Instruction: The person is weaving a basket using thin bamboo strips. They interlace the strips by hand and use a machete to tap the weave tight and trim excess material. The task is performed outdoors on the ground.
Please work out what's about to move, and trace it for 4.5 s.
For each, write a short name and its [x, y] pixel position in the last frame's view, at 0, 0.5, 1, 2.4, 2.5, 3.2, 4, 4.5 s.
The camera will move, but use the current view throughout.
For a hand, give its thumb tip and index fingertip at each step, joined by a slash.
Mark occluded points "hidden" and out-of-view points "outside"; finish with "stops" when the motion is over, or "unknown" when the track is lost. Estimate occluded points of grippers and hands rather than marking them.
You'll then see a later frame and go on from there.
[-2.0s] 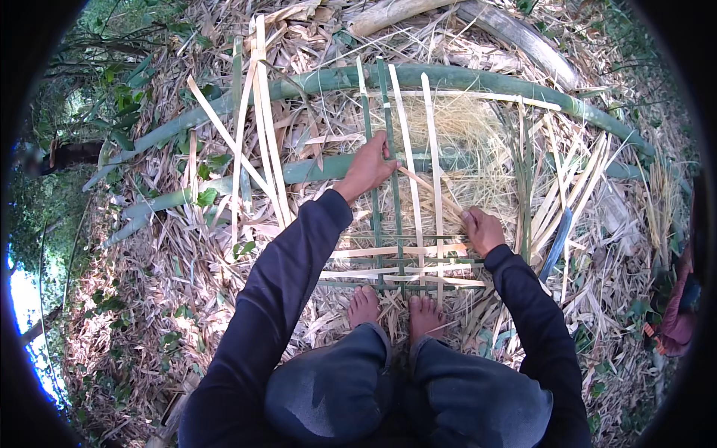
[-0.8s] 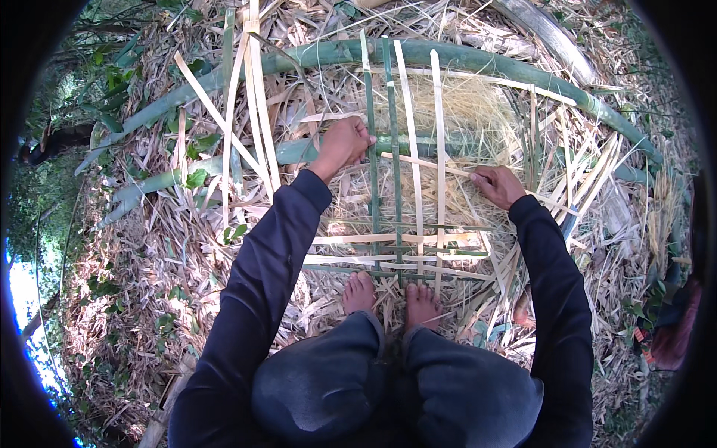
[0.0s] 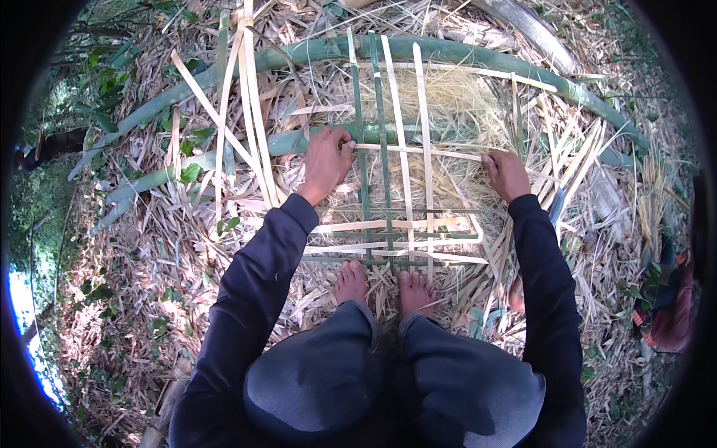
pale bamboo strip: [462, 156] [447, 146] [410, 148] [356, 155] [354, 156] [385, 154] [412, 156] [380, 154]
left hand: [350, 141]/[345, 140] [329, 152]/[331, 147] [294, 165]/[293, 161] [261, 166]/[264, 167] [260, 166]/[263, 167] [285, 166]/[283, 163] [314, 157]/[313, 150] [331, 157]/[328, 159]
right hand: [484, 155]/[490, 162] [475, 144]/[480, 150] [442, 141]/[451, 148] [440, 149]/[444, 153] [441, 149]/[445, 151] [530, 138]/[547, 129] [504, 156]/[504, 152] [480, 152]/[480, 153]

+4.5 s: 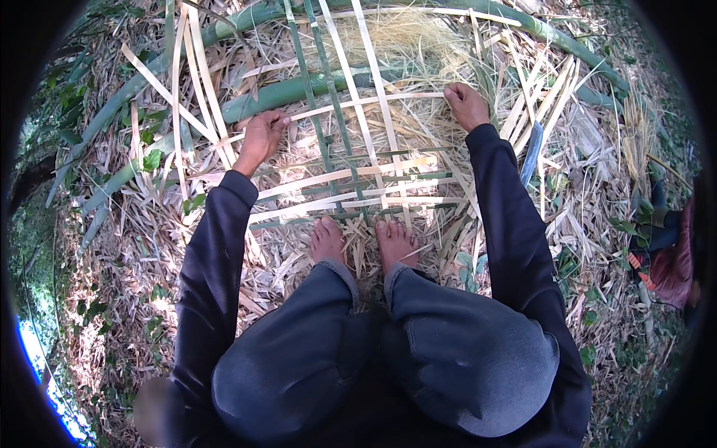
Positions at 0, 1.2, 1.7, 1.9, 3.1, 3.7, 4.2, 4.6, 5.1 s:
pale bamboo strip: [338, 106] [320, 110] [323, 117] [326, 123] [349, 130] [322, 137] stops
machete: [531, 157] [531, 157] [531, 157] [531, 157] [527, 176] [476, 146] [411, 95] [401, 132] [398, 101]
left hand: [287, 118]/[286, 121] [307, 114]/[306, 113] [308, 120]/[308, 121] [310, 126]/[309, 127] [314, 138]/[313, 135] [316, 139]/[311, 143] stops
right hand: [445, 92]/[445, 94] [391, 89]/[395, 87] [397, 102]/[398, 104] [398, 108]/[399, 110] [505, 204]/[520, 205] [522, 196]/[535, 184] [493, 137]/[496, 111] [479, 143]/[478, 125] [482, 132]/[477, 117]

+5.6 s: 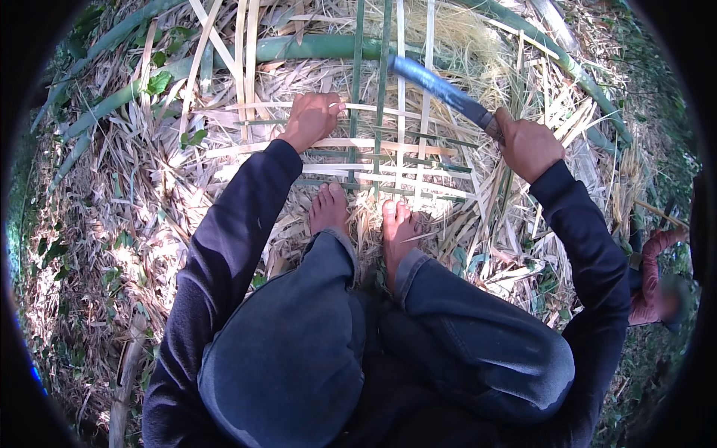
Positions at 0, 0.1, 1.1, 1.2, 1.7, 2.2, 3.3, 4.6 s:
machete: [456, 99] [449, 125] [449, 125] [453, 114] [456, 118] [465, 114] [538, 167] [538, 167]
right hand: [507, 139]/[505, 131] [503, 151]/[500, 136] [507, 148]/[502, 138] [506, 149]/[501, 140] [507, 152]/[499, 140] [506, 159]/[505, 143] [454, 127]/[452, 123] [437, 121]/[439, 124]

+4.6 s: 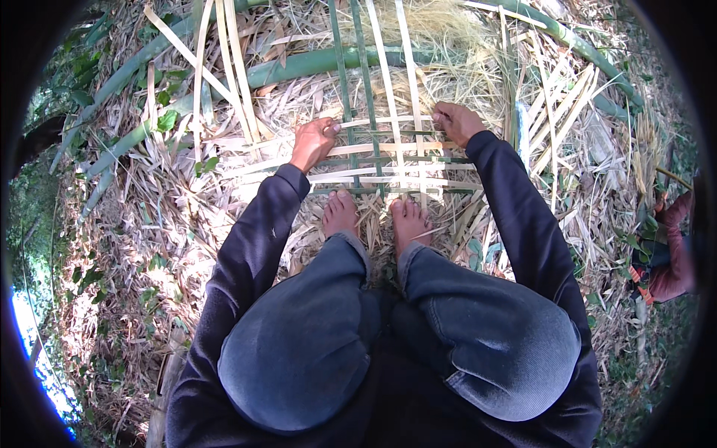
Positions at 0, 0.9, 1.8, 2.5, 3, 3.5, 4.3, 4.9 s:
machete: [522, 134] [522, 134] [522, 134] [522, 134] [522, 134] [522, 134] [484, 153] [416, 159]
left hand: [336, 126]/[334, 127] [337, 125]/[334, 128] [328, 144]/[329, 133] [339, 148]/[336, 128] stops
right hand: [434, 115]/[437, 117] [442, 130]/[444, 121] [442, 135]/[444, 132] [437, 131]/[442, 136] [436, 129]/[440, 133] [496, 140]/[508, 133] [524, 210]/[536, 188] [489, 176]/[491, 166]

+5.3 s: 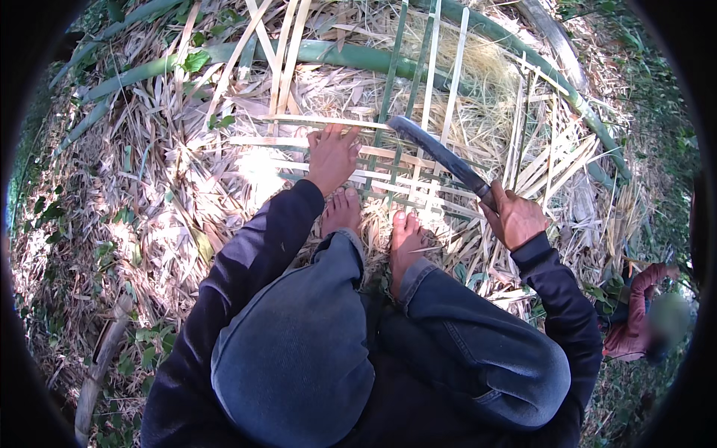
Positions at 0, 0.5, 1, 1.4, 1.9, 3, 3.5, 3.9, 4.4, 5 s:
machete: [451, 162] [459, 157] [453, 167] [506, 146] [512, 171] [505, 175] stops
left hand: [355, 148]/[356, 128] [357, 148]/[357, 130] [355, 149]/[356, 131] [346, 135]/[345, 124] [343, 126]/[344, 118] [381, 98]/[375, 101] [387, 103]/[388, 110] stops
right hand: [483, 207]/[497, 194] [487, 204]/[500, 193] [486, 208]/[499, 194] [514, 199]/[529, 193] [512, 211]/[525, 211] [435, 116]/[433, 116] [401, 112]/[407, 125] stops

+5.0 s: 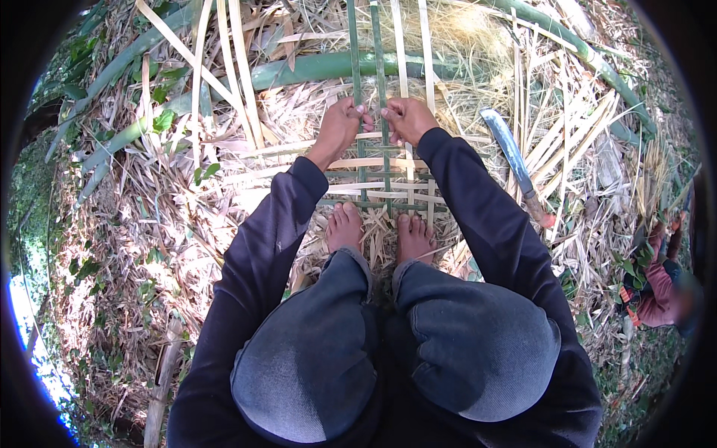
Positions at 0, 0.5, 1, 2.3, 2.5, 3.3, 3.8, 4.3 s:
pale bamboo strip: [365, 136] [361, 134] [362, 133] [359, 128] [359, 127] [359, 124] [359, 124] [355, 118]
left hand: [363, 106]/[367, 113] [350, 134]/[348, 123] [348, 137]/[351, 131] [345, 133]/[347, 128] [347, 133]/[347, 128] [346, 131]/[347, 125] [345, 132]/[345, 127] [315, 160]/[314, 141]
right hand: [381, 112]/[393, 124] [382, 109]/[389, 122] [383, 109]/[391, 123] [443, 127]/[442, 126] [443, 127]/[442, 125] [443, 127]/[443, 128] [443, 127]/[444, 127] [460, 146]/[462, 142]

